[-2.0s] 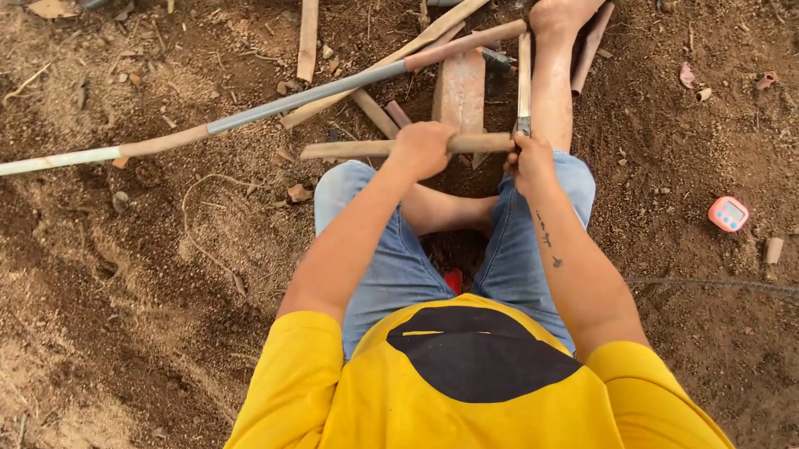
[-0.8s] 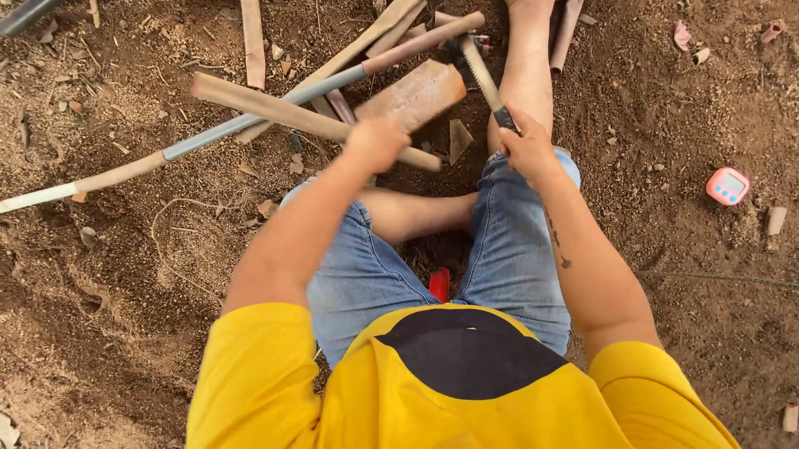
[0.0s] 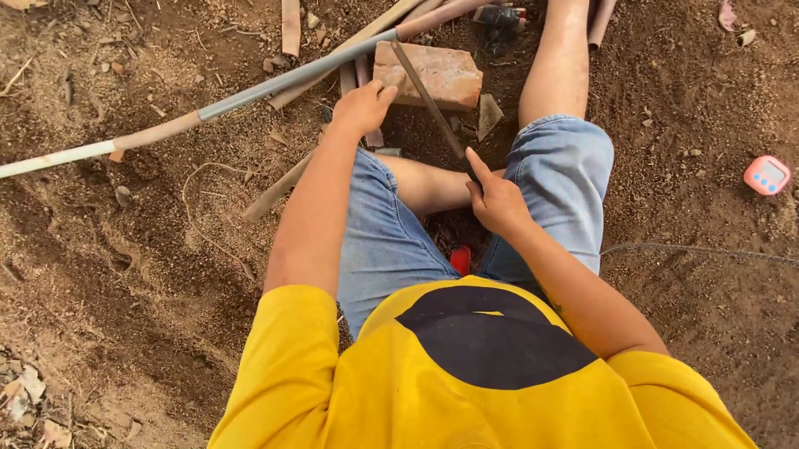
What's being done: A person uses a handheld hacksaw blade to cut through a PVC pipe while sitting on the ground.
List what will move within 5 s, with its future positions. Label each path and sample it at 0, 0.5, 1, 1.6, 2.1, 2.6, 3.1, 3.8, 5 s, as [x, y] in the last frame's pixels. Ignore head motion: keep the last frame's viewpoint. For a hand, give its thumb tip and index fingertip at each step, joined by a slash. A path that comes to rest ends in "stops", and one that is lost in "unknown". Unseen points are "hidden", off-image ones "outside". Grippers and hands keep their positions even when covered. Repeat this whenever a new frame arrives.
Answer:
tan PVC pipe: [321, 150] [321, 147] [322, 144] [317, 145] [314, 142] [310, 136] stops
hacksaw blade with black handle: [434, 110] [427, 112] [418, 105] [402, 92] [397, 90] [386, 80] [386, 81] [413, 115] [405, 98]
left hand: [392, 90]/[381, 93] [398, 96]/[376, 100] [386, 101]/[372, 97] [380, 96]/[364, 105] [374, 96]/[362, 103] [368, 100]/[360, 98] [365, 103]/[361, 106] [368, 105]/[361, 103] [373, 97]/[368, 104]
right hand: [472, 188]/[471, 149] [472, 191]/[462, 153] [469, 179]/[455, 144] [454, 165]/[437, 126] [450, 158]/[432, 118] [438, 142]/[419, 107] [437, 150]/[419, 111] [465, 193]/[453, 152] [453, 168]/[438, 129]

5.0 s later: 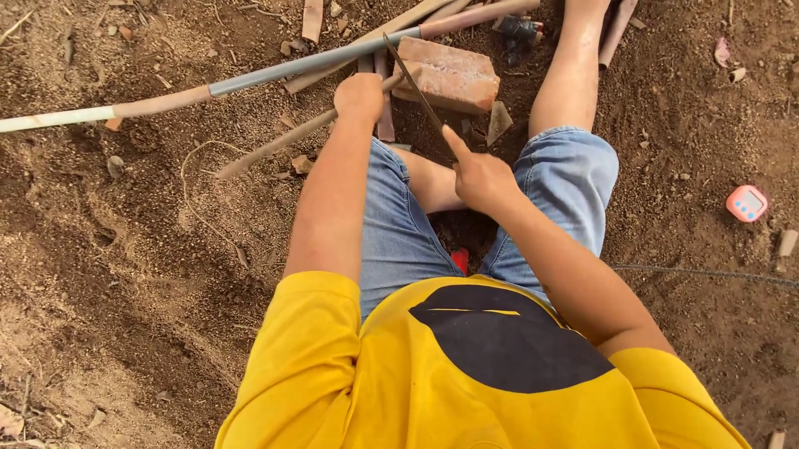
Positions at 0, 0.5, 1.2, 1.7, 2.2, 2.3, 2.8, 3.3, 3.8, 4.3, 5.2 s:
tan PVC pipe: [317, 122] [320, 129] [318, 134] [324, 134] [325, 137] [325, 139] [325, 140] [324, 136] [324, 139] [322, 126] [323, 118]
hacksaw blade with black handle: [419, 96] [421, 99] [406, 80] [418, 97] [431, 111] [429, 112] [435, 121] [432, 118] [436, 113] [426, 103] [425, 87]
left hand: [382, 94]/[375, 100] [381, 98]/[371, 99] [376, 94]/[370, 100] [375, 98]/[370, 99] [397, 100]/[378, 99] [402, 94]/[380, 99] [397, 77]/[381, 84] [395, 74]/[379, 85] [395, 69]/[381, 95] [397, 85]/[374, 88] [387, 84]/[374, 90]
right hand: [459, 169]/[449, 130] [464, 173]/[453, 134] [448, 154]/[437, 111] [462, 173]/[449, 133] [467, 194]/[464, 151] [465, 196]/[463, 150] [470, 196]/[471, 154] [474, 190]/[464, 152] [476, 188]/[469, 147] [468, 178]/[458, 139] [468, 159]/[457, 120]

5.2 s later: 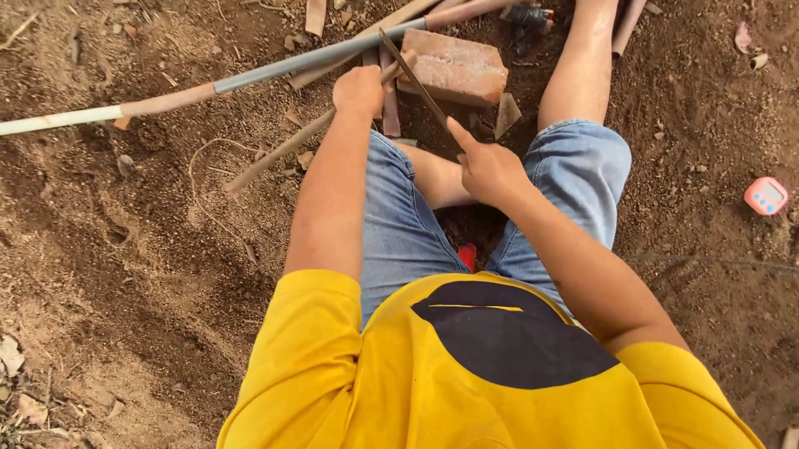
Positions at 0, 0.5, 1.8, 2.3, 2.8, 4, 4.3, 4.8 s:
tan PVC pipe: [321, 122] [321, 126] [328, 122] [313, 128] [309, 139] [310, 141] [321, 140] [323, 137]
hacksaw blade with black handle: [419, 89] [429, 103] [424, 106] [419, 107] [412, 116] [406, 102] [401, 94] [405, 93]
left hand: [384, 87]/[372, 93] [379, 84]/[371, 89] [389, 92]/[388, 92] [385, 86]/[369, 86] [372, 90]/[367, 94] [368, 95]/[366, 99] [372, 91]/[367, 97] [373, 90]/[371, 95]
right hand: [465, 160]/[453, 121] [475, 180]/[467, 139] [471, 168]/[455, 135] [470, 174]/[455, 139] [460, 179]/[446, 146] [462, 162]/[446, 128] [453, 161]/[437, 129] [458, 164]/[444, 127]

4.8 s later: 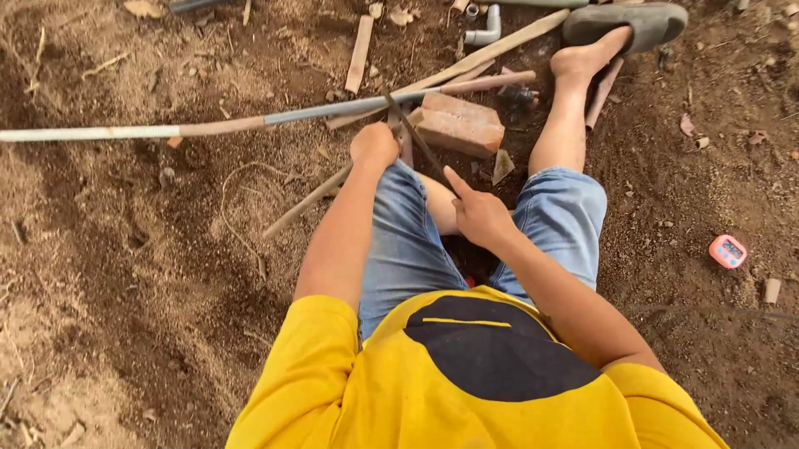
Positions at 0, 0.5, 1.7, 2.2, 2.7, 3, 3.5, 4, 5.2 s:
hacksaw blade with black handle: [418, 140] [440, 129] [428, 158] [407, 131] [408, 123] [420, 146] [418, 141] [411, 137] [423, 151]
right hand: [461, 201]/[449, 170] [466, 205]/[472, 170] [481, 231]/[470, 197] [445, 186]/[431, 153] [452, 190]/[439, 149] [465, 226]/[455, 183] [459, 215]/[450, 175] [451, 213]/[442, 170] [467, 226]/[455, 187]

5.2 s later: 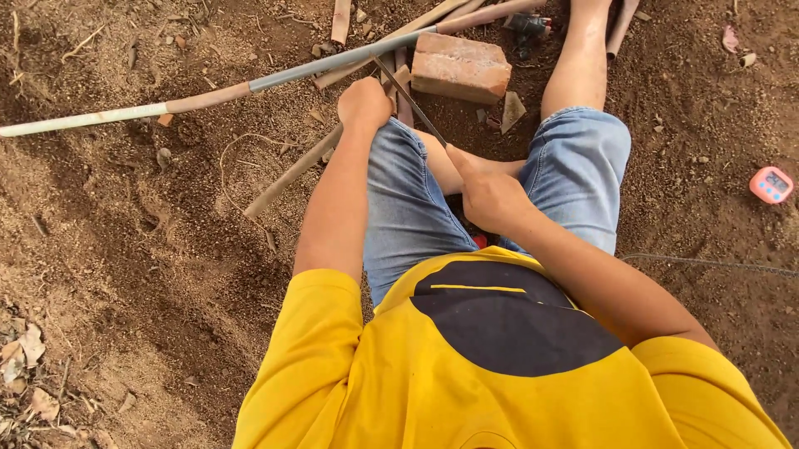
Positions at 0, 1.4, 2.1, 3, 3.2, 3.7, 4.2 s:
hacksaw blade with black handle: [417, 110] [405, 83] [415, 100] [404, 91] [415, 105] [410, 98] [406, 94]
right hand: [469, 189]/[455, 147] [440, 161]/[444, 116] [465, 177]/[452, 132] [455, 157]/[439, 117] [464, 176]/[447, 134] [458, 172]/[445, 132] [452, 167]/[440, 126]

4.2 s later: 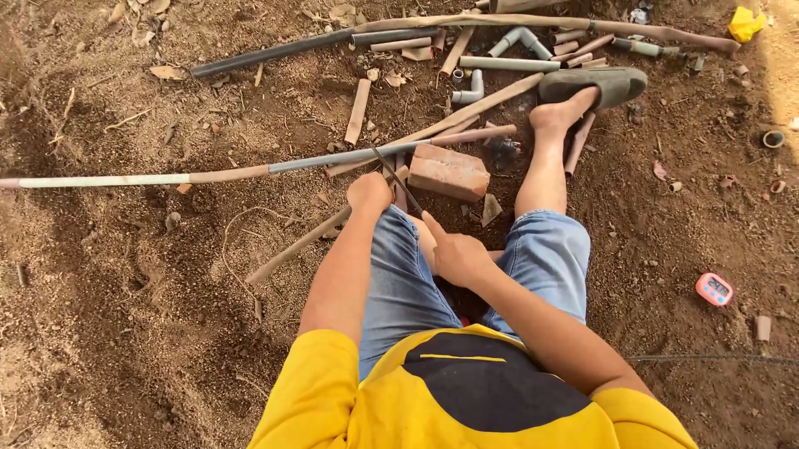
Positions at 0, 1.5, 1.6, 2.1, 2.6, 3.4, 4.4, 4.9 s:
hacksaw blade with black handle: [402, 186] [408, 195] [413, 200] [404, 192] [405, 193] [402, 193] [409, 202] [408, 196]
right hand: [438, 248]/[429, 213] [447, 258]/[438, 221] [452, 262]/[442, 226] [445, 257]/[434, 218] [445, 258]/[434, 223] [439, 252]/[429, 218] [452, 264]/[439, 228] [449, 263]/[437, 225]

